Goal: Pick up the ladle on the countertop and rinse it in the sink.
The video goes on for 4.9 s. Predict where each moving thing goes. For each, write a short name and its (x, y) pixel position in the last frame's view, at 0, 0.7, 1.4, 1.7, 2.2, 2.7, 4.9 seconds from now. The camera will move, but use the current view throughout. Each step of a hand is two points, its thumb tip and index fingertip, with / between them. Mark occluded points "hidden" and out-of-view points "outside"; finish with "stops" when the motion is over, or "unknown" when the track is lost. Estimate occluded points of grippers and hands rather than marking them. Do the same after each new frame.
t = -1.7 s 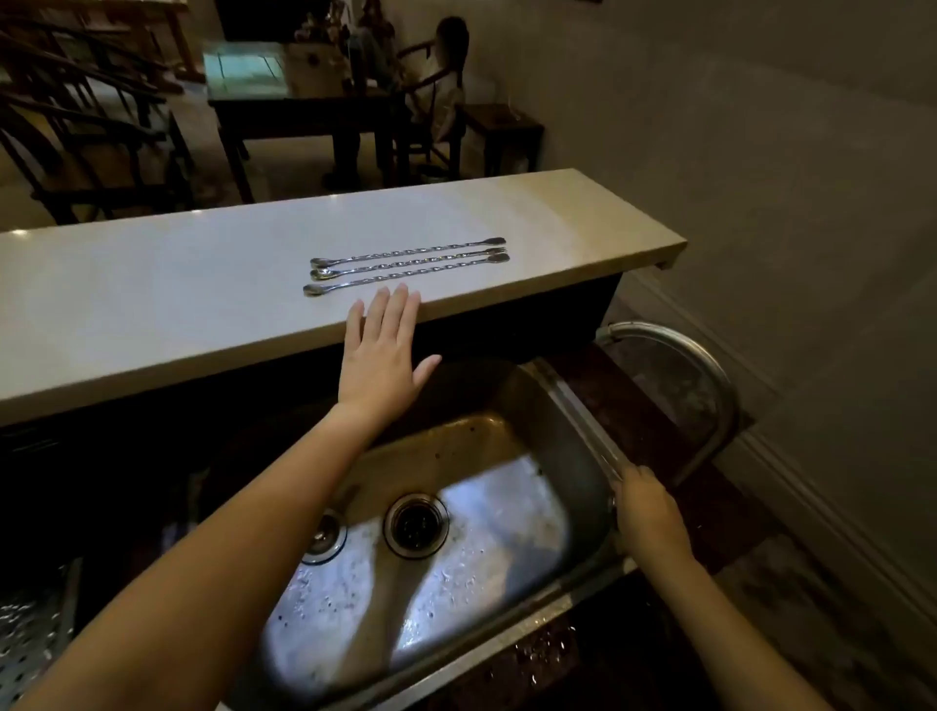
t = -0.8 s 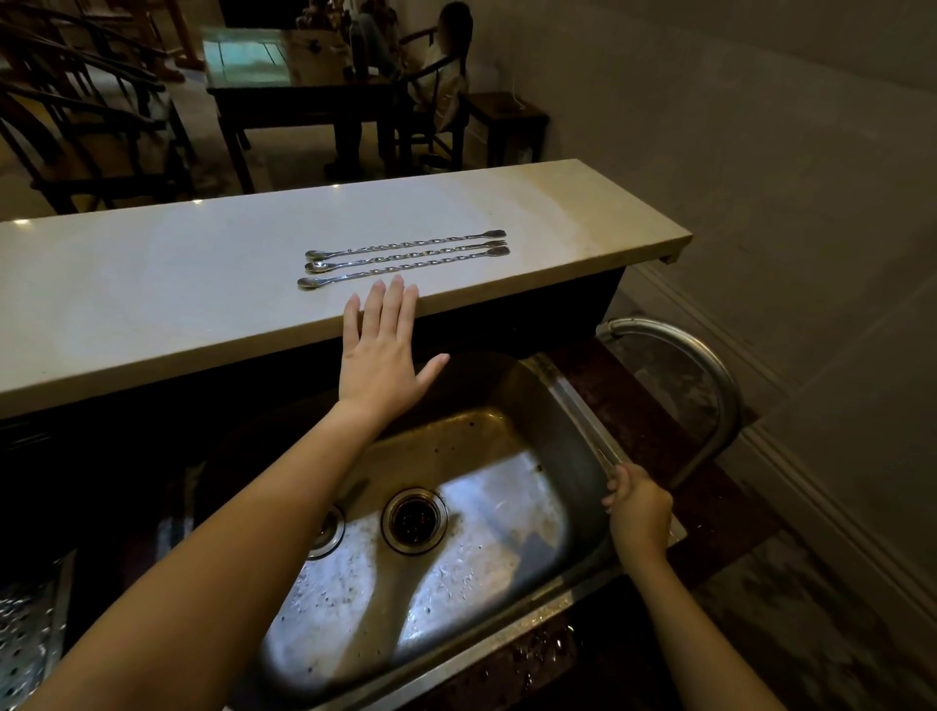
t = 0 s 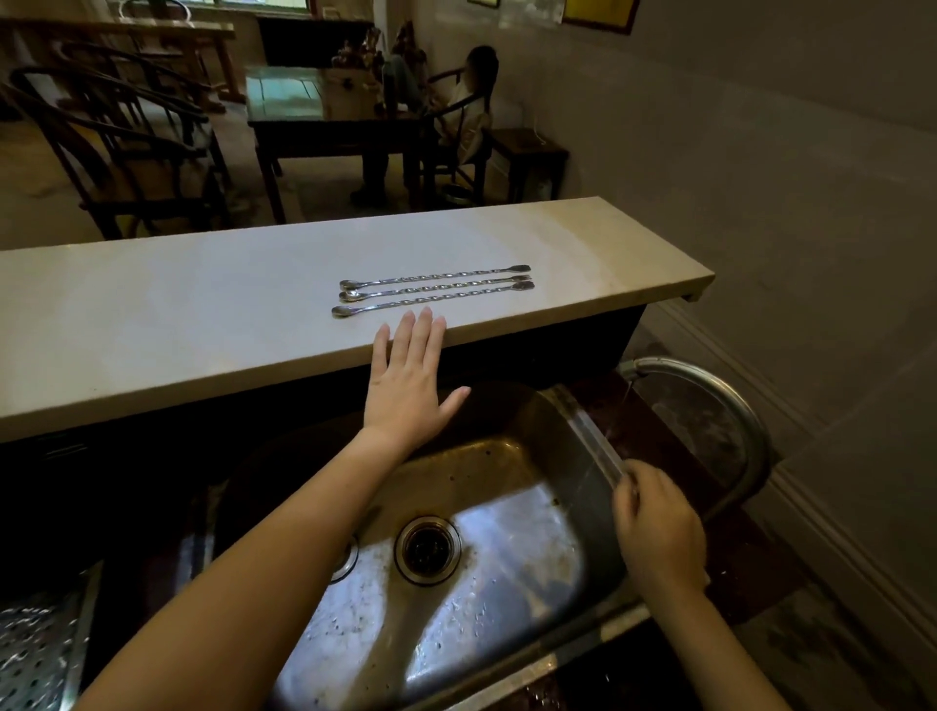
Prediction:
twisted steel bar spoon: (433, 298) (434, 298) (442, 295) (509, 305) (636, 486) (635, 507) (574, 503)
left hand: (467, 382)/(434, 315) (468, 381)/(437, 310) (465, 384)/(437, 312) (463, 381)/(435, 315) (568, 411)/(555, 383) (601, 420)/(621, 439) (449, 338)/(428, 295)
right hand: (625, 484)/(623, 466) (479, 289)/(467, 283) (498, 292)/(488, 296) (581, 338)/(569, 333) (663, 557)/(654, 550) (658, 572)/(654, 564) (566, 515)/(565, 510)

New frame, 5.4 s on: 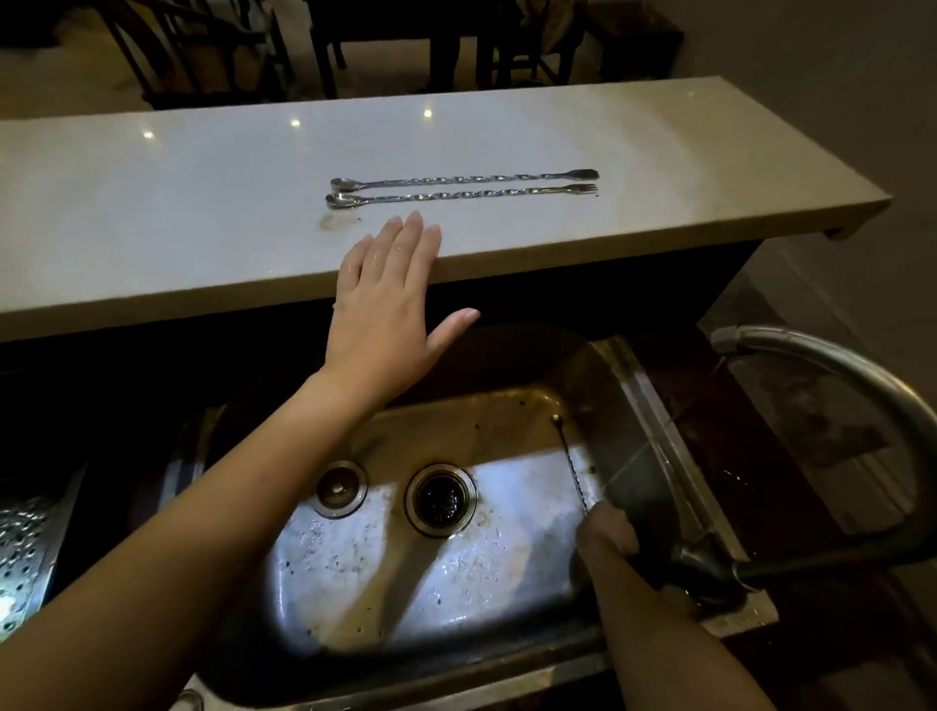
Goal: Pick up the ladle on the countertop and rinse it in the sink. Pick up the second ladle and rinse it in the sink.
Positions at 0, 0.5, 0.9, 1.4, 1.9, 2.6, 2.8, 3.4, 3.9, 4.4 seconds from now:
twisted steel bar spoon: (589, 481) (571, 479) (573, 491) stops
twisted steel bar spoon: (463, 195) (463, 195) (463, 195) (447, 191) (442, 194) (659, 441) (680, 488) (717, 515) (702, 505) (583, 425)
left hand: (470, 302)/(425, 226) (476, 310)/(430, 221) (482, 312)/(432, 212) (476, 316)/(427, 210) (475, 316)/(428, 212) (474, 298)/(447, 231) (588, 364)/(589, 316) (693, 403)/(708, 413) (674, 367)/(684, 405) (478, 434)/(490, 432)

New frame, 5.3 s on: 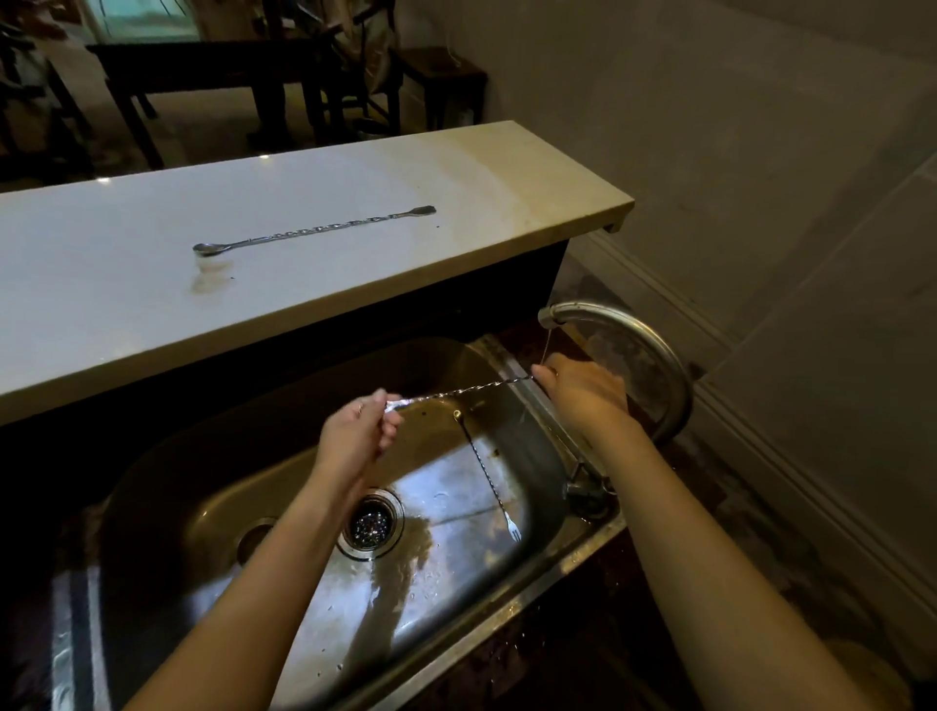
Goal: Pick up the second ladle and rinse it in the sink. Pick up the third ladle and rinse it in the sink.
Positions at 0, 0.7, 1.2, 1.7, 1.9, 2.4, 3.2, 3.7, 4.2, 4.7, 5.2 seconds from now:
twisted steel bar spoon: (466, 390) (478, 390) (492, 463) (481, 470) stops
twisted steel bar spoon: (318, 229) (318, 229) (318, 229) (318, 229) (318, 229) (318, 229) (313, 238) (400, 263) (554, 458) (560, 448) (555, 450)
left hand: (381, 393)/(398, 400) (368, 291)/(358, 268) (391, 330)/(350, 268) (400, 336)/(353, 265) (405, 341)/(353, 263) (381, 333)/(342, 253) (384, 340)/(342, 254) (353, 316)/(355, 266) (531, 371)/(537, 373) (547, 348)/(561, 371) (540, 345)/(558, 370)
right hand: (538, 362)/(546, 373) (497, 433)/(486, 444) (509, 481)/(512, 475) (500, 487)/(502, 488) (490, 479)/(499, 476) (422, 256)/(435, 274) (388, 241)/(387, 238) (480, 307)/(482, 308) (580, 524)/(575, 528) (573, 517)/(570, 516) (566, 510)/(563, 509)

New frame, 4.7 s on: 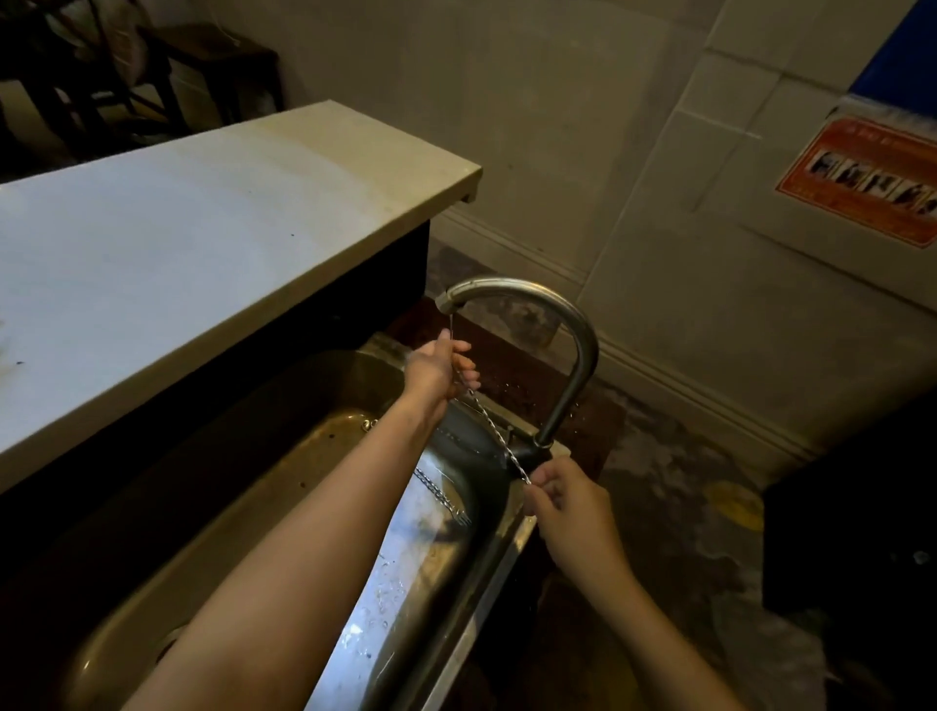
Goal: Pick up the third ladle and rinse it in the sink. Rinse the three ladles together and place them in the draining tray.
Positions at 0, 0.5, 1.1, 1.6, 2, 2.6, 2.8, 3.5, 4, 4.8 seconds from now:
twisted steel bar spoon: (420, 476) (420, 476) (420, 476) (420, 476) (420, 476) (420, 476) (420, 476) (410, 471) (398, 463) (413, 449)
twisted steel bar spoon: (423, 474) (423, 474) (423, 474) (423, 474) (423, 474) (423, 474) (423, 474) (413, 468) (401, 462) (413, 446)
twisted steel bar spoon: (493, 427) (489, 429) (384, 408) (367, 406) (361, 406) (339, 416) (340, 434) (343, 487) (350, 484) (414, 463)
left hand: (447, 332)/(468, 351) (439, 331)/(464, 350) (308, 416)/(322, 415) (304, 454)/(313, 468) (276, 437)/(287, 415) (315, 372)/(344, 369) (334, 390)/(357, 390) (336, 449)/(355, 439) (340, 442)/(357, 437) (421, 406)/(433, 396)
right hand: (525, 485)/(524, 486) (516, 482)/(514, 482) (452, 380)/(451, 378) (423, 319)/(428, 348) (439, 343)/(435, 369) (469, 413)/(461, 416) (447, 444)/(444, 456) (431, 478)/(429, 470) (400, 485)/(409, 482) (448, 366)/(447, 382)

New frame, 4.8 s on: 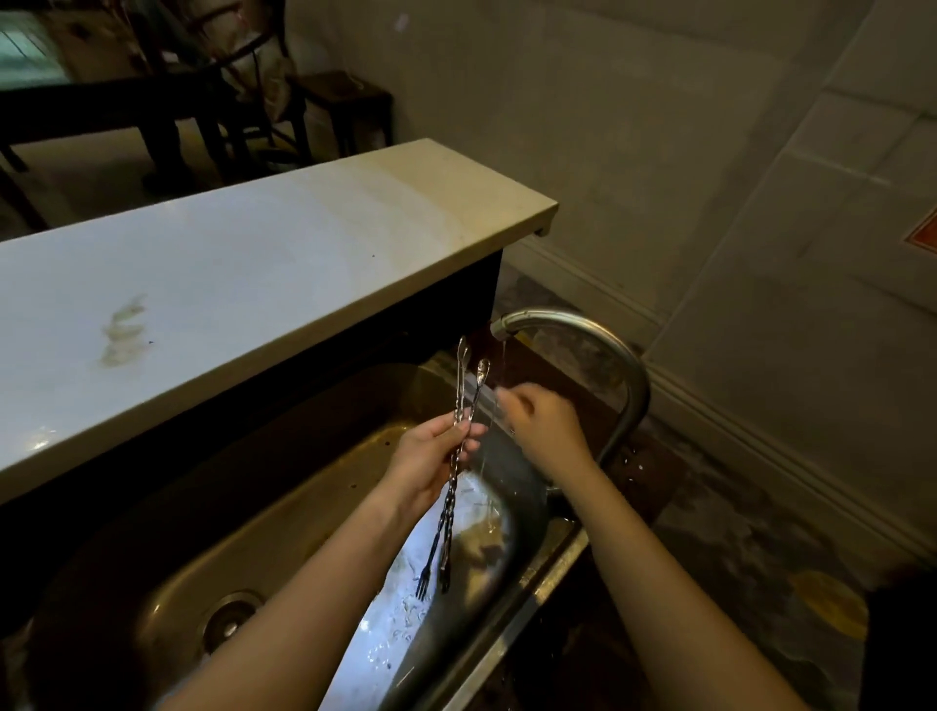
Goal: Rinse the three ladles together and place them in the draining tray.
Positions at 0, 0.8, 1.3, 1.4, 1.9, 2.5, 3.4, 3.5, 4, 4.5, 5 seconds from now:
twisted steel bar spoon: (454, 466) (449, 482) (429, 478) (432, 478) (430, 477) (437, 456) (415, 413) (413, 412) (408, 421) (392, 455) (356, 533)
twisted steel bar spoon: (455, 463) (445, 478) (425, 475) (428, 475) (426, 474) (434, 454) (412, 406) (410, 407) (406, 410) (393, 446) (366, 522)
twisted steel bar spoon: (452, 479) (450, 485) (432, 481) (434, 481) (434, 480) (439, 458) (415, 417) (413, 416) (407, 424) (389, 460) (352, 534)
left hand: (468, 426)/(480, 418) (470, 445)/(489, 443) (451, 454)/(467, 451) (452, 455)/(469, 453) (453, 452)/(469, 448) (444, 428)/(459, 421) (408, 408)/(406, 398) (403, 406)/(405, 398) (404, 410)/(403, 402) (381, 444)/(384, 427) (355, 502)/(364, 479)
right hand: (497, 391)/(495, 406) (500, 358)/(480, 357) (486, 365)/(469, 364) (482, 365)/(479, 382) (487, 353)/(476, 377) (499, 343)/(484, 354) (486, 374)/(490, 397) (482, 382)/(482, 400) (505, 395)/(512, 424) (518, 439)/(515, 463) (381, 550)/(376, 571)

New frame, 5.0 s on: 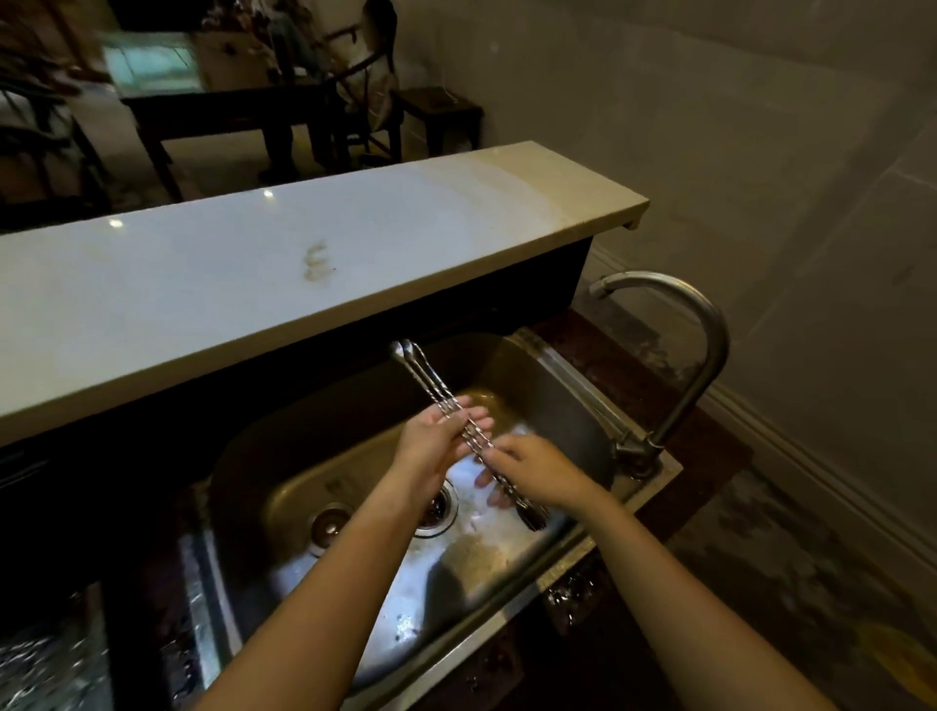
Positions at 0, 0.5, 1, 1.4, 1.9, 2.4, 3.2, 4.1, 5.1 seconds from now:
twisted steel bar spoon: (467, 434) (289, 545) outside outside outside outside outside outside outside
twisted steel bar spoon: (471, 431) (316, 534) outside outside outside outside outside outside outside
twisted steel bar spoon: (463, 435) (283, 551) outside outside outside outside outside outside outside
left hand: (466, 411)/(472, 399) (297, 529)/(317, 533) outside outside outside outside outside outside outside
right hand: (485, 450)/(478, 468) (336, 562)/(326, 611) outside outside outside outside outside outside outside

